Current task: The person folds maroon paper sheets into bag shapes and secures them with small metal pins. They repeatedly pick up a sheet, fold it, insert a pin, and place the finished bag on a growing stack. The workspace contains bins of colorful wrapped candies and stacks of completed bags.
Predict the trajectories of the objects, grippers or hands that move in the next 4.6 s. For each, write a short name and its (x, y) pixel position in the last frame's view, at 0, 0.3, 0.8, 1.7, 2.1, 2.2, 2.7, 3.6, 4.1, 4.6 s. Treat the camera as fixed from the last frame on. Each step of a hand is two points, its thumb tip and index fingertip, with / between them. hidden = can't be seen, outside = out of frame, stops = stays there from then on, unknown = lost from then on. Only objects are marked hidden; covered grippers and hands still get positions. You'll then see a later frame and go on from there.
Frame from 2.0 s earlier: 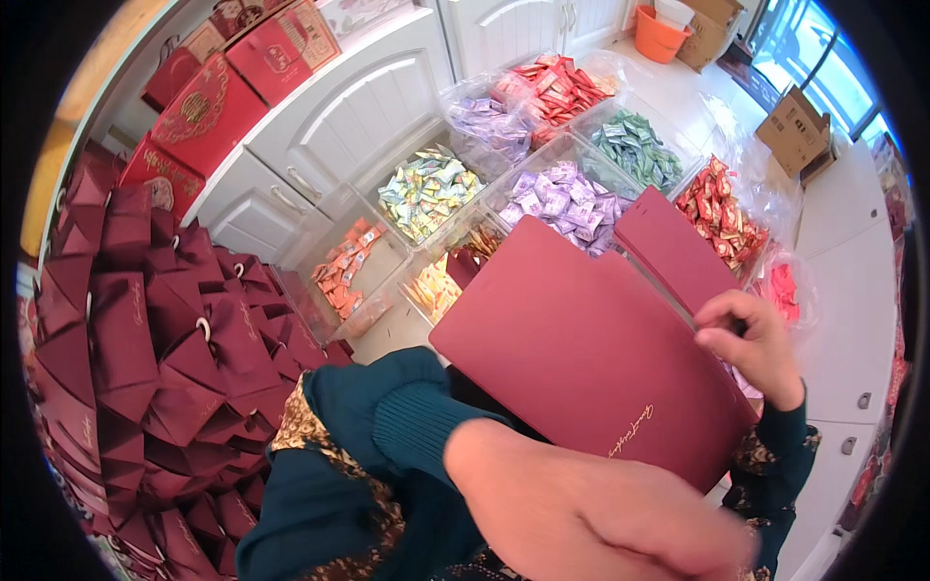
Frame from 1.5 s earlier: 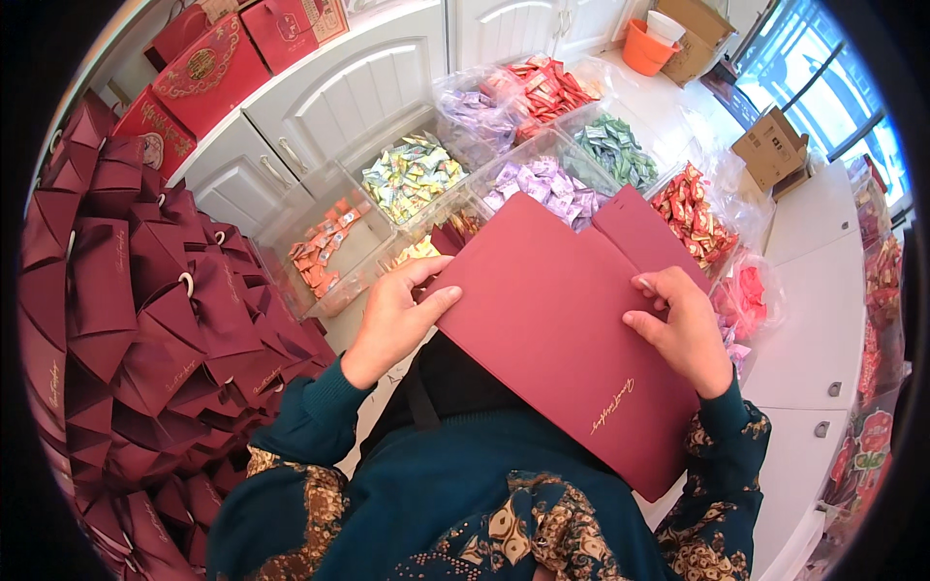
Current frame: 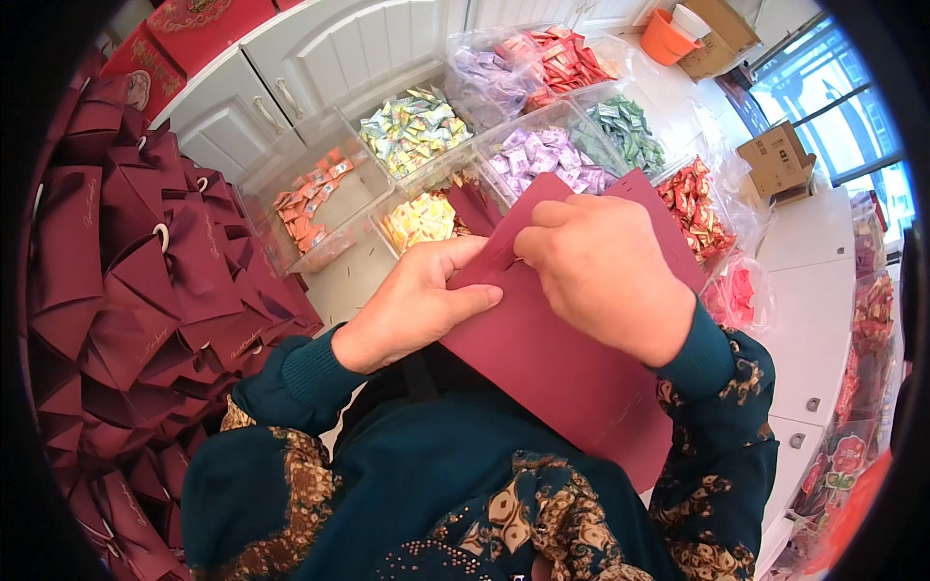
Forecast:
bunch of maroon paper sheets with gold lettering: (564, 346) (553, 336) (548, 346) (519, 334) (504, 350) (502, 350) (501, 356) (494, 362) stops
small metal pin tool: (519, 260) (514, 249) (479, 252) hidden hidden hidden hidden hidden hidden hidden
left hand: (500, 293)/(516, 260) (492, 291)/(508, 262) (487, 292)/(505, 244) (438, 293)/(469, 278) (442, 307)/(463, 281) (434, 306)/(451, 278) (410, 312)/(444, 294) (406, 314)/(400, 313) (429, 331)/(449, 285) (425, 336)/(443, 296)
right hand: (546, 262)/(537, 258) (550, 248)/(534, 243) (511, 252)/(506, 248) (509, 249)/(512, 244) (496, 266)/(499, 258) (496, 270)/(499, 262) (492, 268)/(495, 263) (488, 274)/(493, 269) (491, 268)/(492, 261) (484, 273)/(488, 268)

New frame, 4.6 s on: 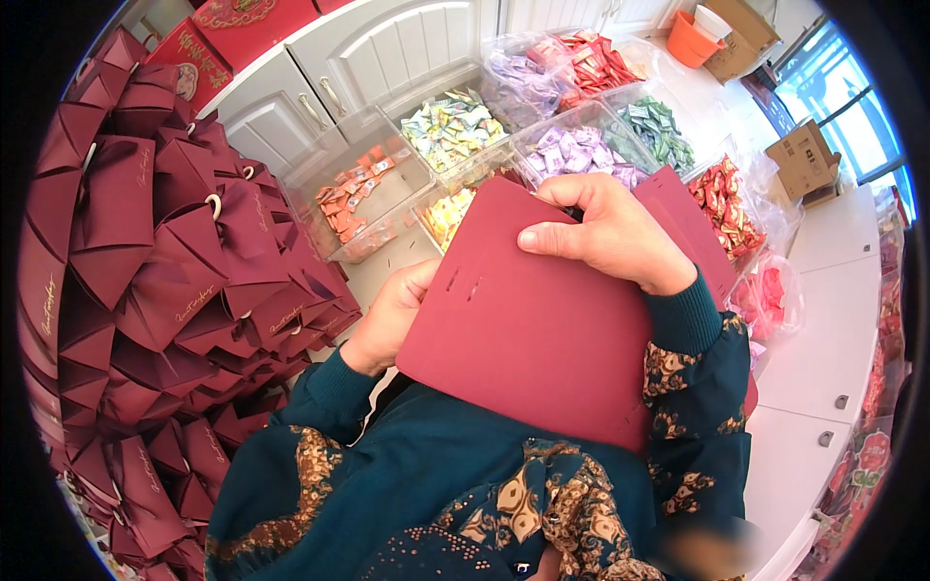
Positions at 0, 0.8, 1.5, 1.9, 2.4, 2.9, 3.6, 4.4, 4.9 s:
bunch of maroon paper sheets with gold lettering: (532, 320) (707, 184) (627, 342) (600, 347) (587, 339) (585, 347) (584, 331) (578, 316) (570, 309)
small metal pin tool: hidden hidden hidden (565, 285) (555, 280) (548, 284) (537, 254) (549, 202) (590, 202)
left hand: (467, 303)/(485, 268) (568, 305)/(591, 262) (552, 264)/(568, 249) (538, 307)/(560, 251) (531, 315)/(557, 247) (530, 317)/(554, 261) (537, 298)/(547, 248) (527, 287)/(537, 247) (477, 256)/(511, 261)
right hand: (525, 240)/(528, 237) (858, 169)/(840, 143) (798, 341)/(789, 330) (593, 285)/(590, 277) (583, 275)/(578, 268) (576, 288)/(572, 283) (567, 252)/(560, 249) (577, 212)/(572, 192) (568, 217)/(582, 220)

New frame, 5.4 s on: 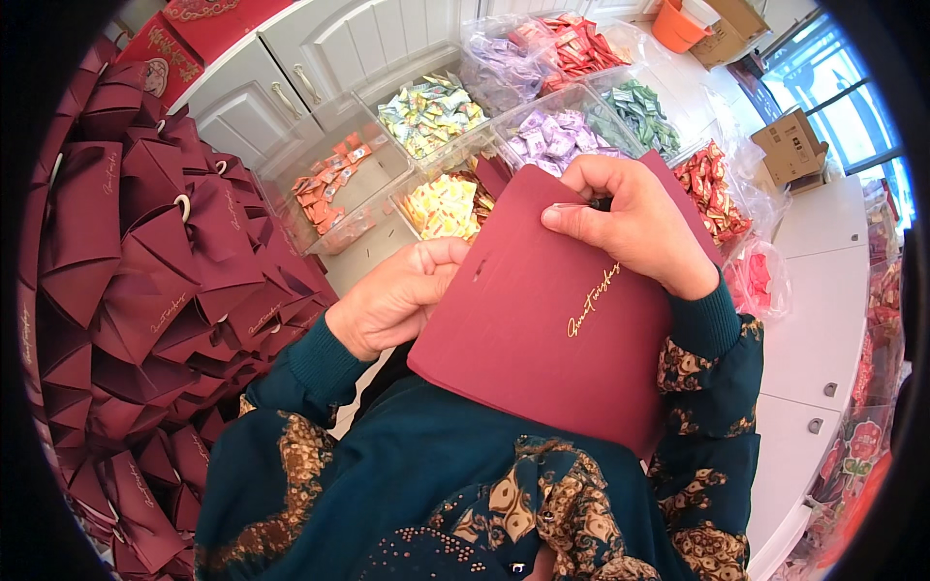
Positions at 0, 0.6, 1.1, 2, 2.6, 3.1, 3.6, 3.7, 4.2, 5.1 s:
bunch of maroon paper sheets with gold lettering: (549, 312) (545, 312) (547, 296) (541, 306) (543, 313) (540, 315) (542, 321) (542, 325) (554, 307) (808, 184)
small metal pin tool: hidden hidden (557, 162) (487, 241) (487, 245) hidden hidden hidden (602, 181) (840, 169)
left hand: (471, 274)/(491, 263) (435, 295)/(459, 268) (456, 272)/(469, 236) (448, 276)/(468, 241) (439, 278)/(476, 251) (436, 252)/(474, 228) (468, 239)/(495, 230) (467, 243)/(494, 235) (472, 249)/(492, 245) (422, 200)/(413, 205)
right hand: (550, 217)/(564, 210) (540, 211)/(553, 210) (548, 187)/(553, 165) (505, 226)/(510, 218) (512, 240)/(511, 233) (511, 241)/(512, 235) (505, 251)/(499, 239) (505, 260)/(490, 240) (580, 194)/(591, 161) (832, 184)/(832, 163)

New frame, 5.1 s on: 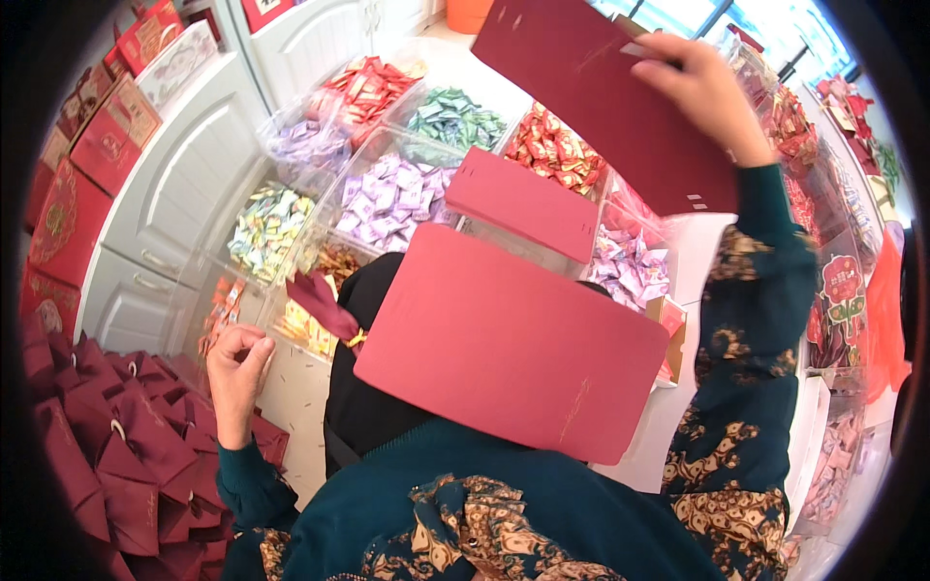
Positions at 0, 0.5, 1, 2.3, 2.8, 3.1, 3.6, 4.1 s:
bunch of maroon paper sheets with gold lettering: (511, 346) (511, 346) (492, 347) (487, 352) (492, 364) (492, 365) (514, 349) (488, 394)
small metal pin tool: (639, 52) (509, 201) (561, 282) (554, 272) (607, 257) (627, 293) (660, 360) (686, 429)
left hand: (267, 340)/(264, 347) (263, 319)/(269, 324) (365, 377)/(358, 351) (371, 385)/(354, 343) (361, 375)/(353, 316) (340, 375)/(326, 312) (296, 332)/(266, 278) (301, 372)/(298, 354)
right hand: (637, 75)/(628, 53) (512, 195)/(514, 175) (545, 286)/(541, 266) (534, 282)/(538, 268) (583, 271)/(578, 255) (650, 314)/(643, 293) (671, 360)/(684, 321) (675, 417)/(692, 362)

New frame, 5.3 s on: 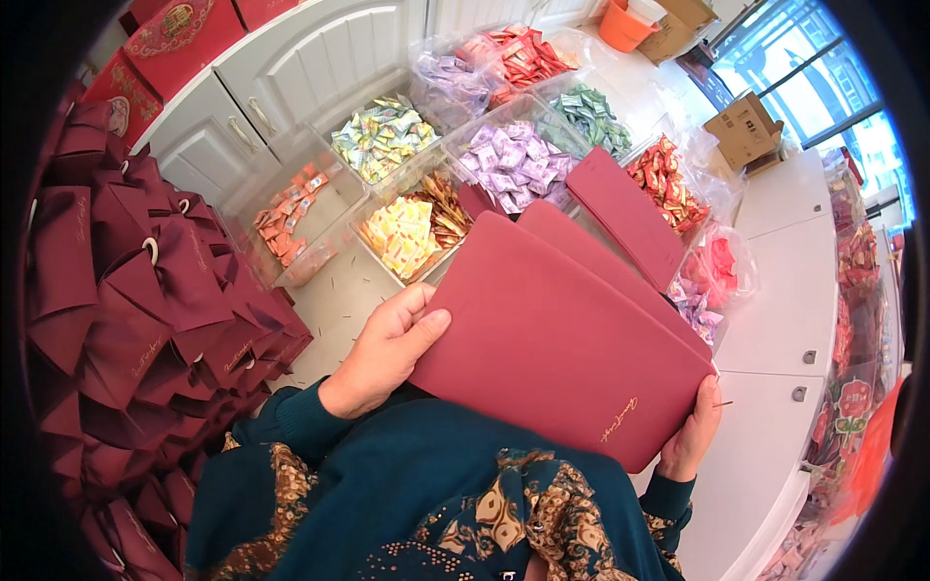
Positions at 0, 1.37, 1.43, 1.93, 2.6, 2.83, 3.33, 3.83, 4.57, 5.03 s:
bunch of maroon paper sheets with gold lettering: (559, 341) (522, 334) (522, 334) (521, 336) (531, 350) (528, 359) (524, 368) (525, 343) (528, 351) (522, 351)
small metal pin tool: (722, 404) (475, 281) (473, 281) (473, 280) (474, 288) (474, 288) (473, 286) (472, 285) hidden hidden
left hand: (453, 319)/(461, 303) (458, 304)/(464, 276) (458, 304)/(463, 277) (460, 304)/(466, 277) (464, 304)/(473, 282) (466, 304)/(474, 280) (468, 297)/(476, 275) (462, 300)/(472, 276) (466, 299)/(474, 276) (464, 306)/(465, 268)
right hand: (714, 376)/(697, 362) (496, 269)/(497, 265) (495, 268)/(496, 264) (494, 260)/(495, 259) (494, 286)/(493, 281) (491, 296)/(491, 292) (490, 297)/(494, 295) (503, 282)/(503, 281) (500, 277)/(498, 271) (494, 289)/(490, 283)

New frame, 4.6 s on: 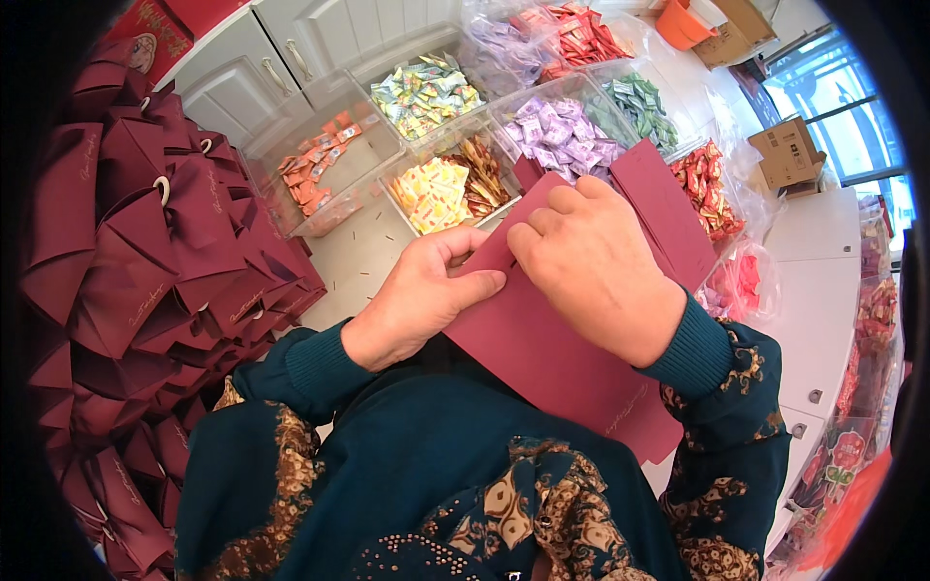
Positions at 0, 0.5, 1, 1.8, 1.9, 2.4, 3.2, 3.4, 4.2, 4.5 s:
bunch of maroon paper sheets with gold lettering: (559, 341) (554, 341) (551, 331) (541, 360) (540, 360) (546, 334) (551, 317) (547, 317) stops
small metal pin tool: hidden hidden (506, 254) hidden hidden hidden (584, 208) (583, 211) (599, 215) (600, 217)
left hand: (503, 277)/(514, 253) (500, 284)/(506, 243) (493, 287)/(506, 253) (499, 287)/(516, 253) (501, 282)/(516, 253) (489, 284)/(502, 253) (466, 252)/(487, 257) (468, 262)/(485, 266) (448, 285)/(477, 268) (450, 290)/(466, 281)
right hand: (543, 259)/(542, 252) (536, 271)/(533, 264) (528, 249)/(533, 248) (518, 265)/(516, 256) (515, 263)/(515, 255) (534, 253)/(521, 237) (559, 214)/(556, 203) (557, 218)/(558, 206) (555, 219)/(551, 209) (554, 223)/(547, 212)

